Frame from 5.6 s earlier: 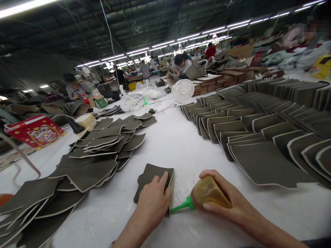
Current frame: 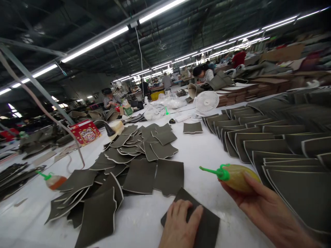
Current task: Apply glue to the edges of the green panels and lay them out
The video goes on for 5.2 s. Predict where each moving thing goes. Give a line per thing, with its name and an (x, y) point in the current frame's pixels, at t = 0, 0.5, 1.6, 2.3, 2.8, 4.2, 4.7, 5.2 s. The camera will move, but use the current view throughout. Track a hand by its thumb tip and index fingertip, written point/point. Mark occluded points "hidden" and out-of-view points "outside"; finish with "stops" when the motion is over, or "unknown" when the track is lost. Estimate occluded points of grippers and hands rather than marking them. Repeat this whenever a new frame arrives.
glue bottle with green nozzle: (239, 178) (246, 192) (239, 205) (240, 206) (240, 210) (239, 242) (240, 206) (239, 207)
dark green panel: (191, 220) (180, 211) (173, 201) (174, 202) (174, 204) stops
left hand: (200, 234)/(204, 214) (194, 225)/(190, 202) (187, 207)/(195, 200) (188, 206)/(196, 197) (189, 205)/(195, 195) (188, 204)/(192, 191) stops
right hand: (240, 173)/(237, 166) (249, 187)/(241, 173) (231, 209)/(233, 185) (230, 205)/(234, 186) (230, 213)/(234, 194) (234, 244)/(231, 213) (233, 209)/(236, 190) (233, 208)/(235, 190)

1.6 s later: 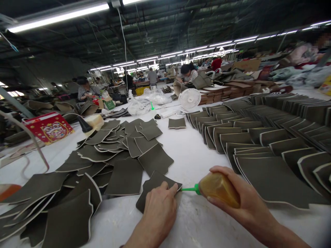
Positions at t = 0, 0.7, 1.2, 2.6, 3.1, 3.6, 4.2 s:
glue bottle with green nozzle: (217, 189) (217, 190) (218, 194) (216, 222) (217, 189) (217, 191) (222, 187)
left hand: (171, 198)/(179, 190) (172, 197)/(179, 187) (173, 197)/(179, 186) (172, 196)/(175, 183) stops
right hand: (211, 194)/(213, 172) (210, 191)/(213, 173) (210, 198)/(212, 180) (212, 224)/(210, 197) (212, 194)/(214, 176) (211, 193)/(213, 176) (218, 187)/(217, 173)

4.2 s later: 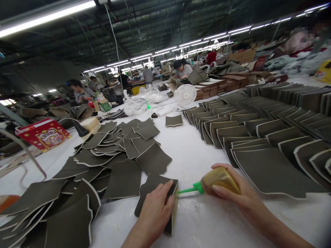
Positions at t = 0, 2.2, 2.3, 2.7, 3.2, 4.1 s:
glue bottle with green nozzle: (219, 183) (221, 156) (221, 156) (218, 160) (227, 171) (214, 176)
dark green panel: (157, 200) (174, 121) stops
dark green panel: (154, 160) hidden (164, 192) (167, 200) (161, 203) (149, 197)
right hand: (214, 184)/(214, 168) (224, 152)/(218, 146) (223, 151)/(217, 146) (221, 155)/(214, 149) (229, 167)/(219, 155) (208, 181)/(209, 161)

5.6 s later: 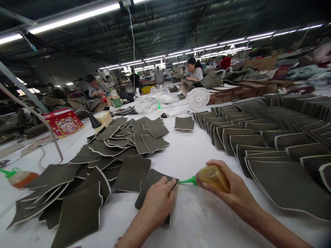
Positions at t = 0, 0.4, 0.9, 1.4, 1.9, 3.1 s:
glue bottle with green nozzle: (212, 179) (211, 191) (212, 199) (212, 212) (211, 196) (215, 215)
right hand: (204, 184)/(207, 168) (204, 196)/(205, 178) (206, 207)/(207, 186) (208, 215)/(207, 192) (206, 195)/(206, 176) (209, 213)/(210, 193)

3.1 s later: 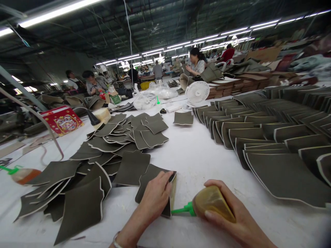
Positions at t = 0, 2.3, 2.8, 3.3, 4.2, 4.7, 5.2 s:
glue bottle with green nozzle: (212, 205) hidden hidden (247, 164) (244, 165) (253, 167) (234, 173)
dark green panel: (156, 189) (184, 121) stops
dark green panel: (81, 209) (81, 198) (88, 188) (126, 182) (185, 174) (179, 174) (177, 173)
left hand: (169, 182)/(176, 173) (111, 187)/(97, 180) (82, 210)/(84, 192) unknown

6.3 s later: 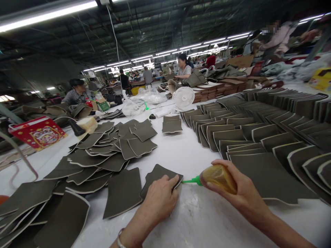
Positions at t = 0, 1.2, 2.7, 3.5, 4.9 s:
glue bottle with green nozzle: (217, 179) (216, 202) (217, 193) (229, 196) hidden
dark green panel: (161, 185) (161, 188) (162, 187) (165, 190) (173, 129)
left hand: (174, 189)/(181, 177) (174, 190)/(178, 177) (173, 189)/(179, 177) (167, 180)/(169, 172) (173, 137)/(173, 140)
right hand: (210, 183)/(213, 167) (209, 203)/(210, 184) (211, 192)/(214, 175) (227, 190)/(219, 179) unknown

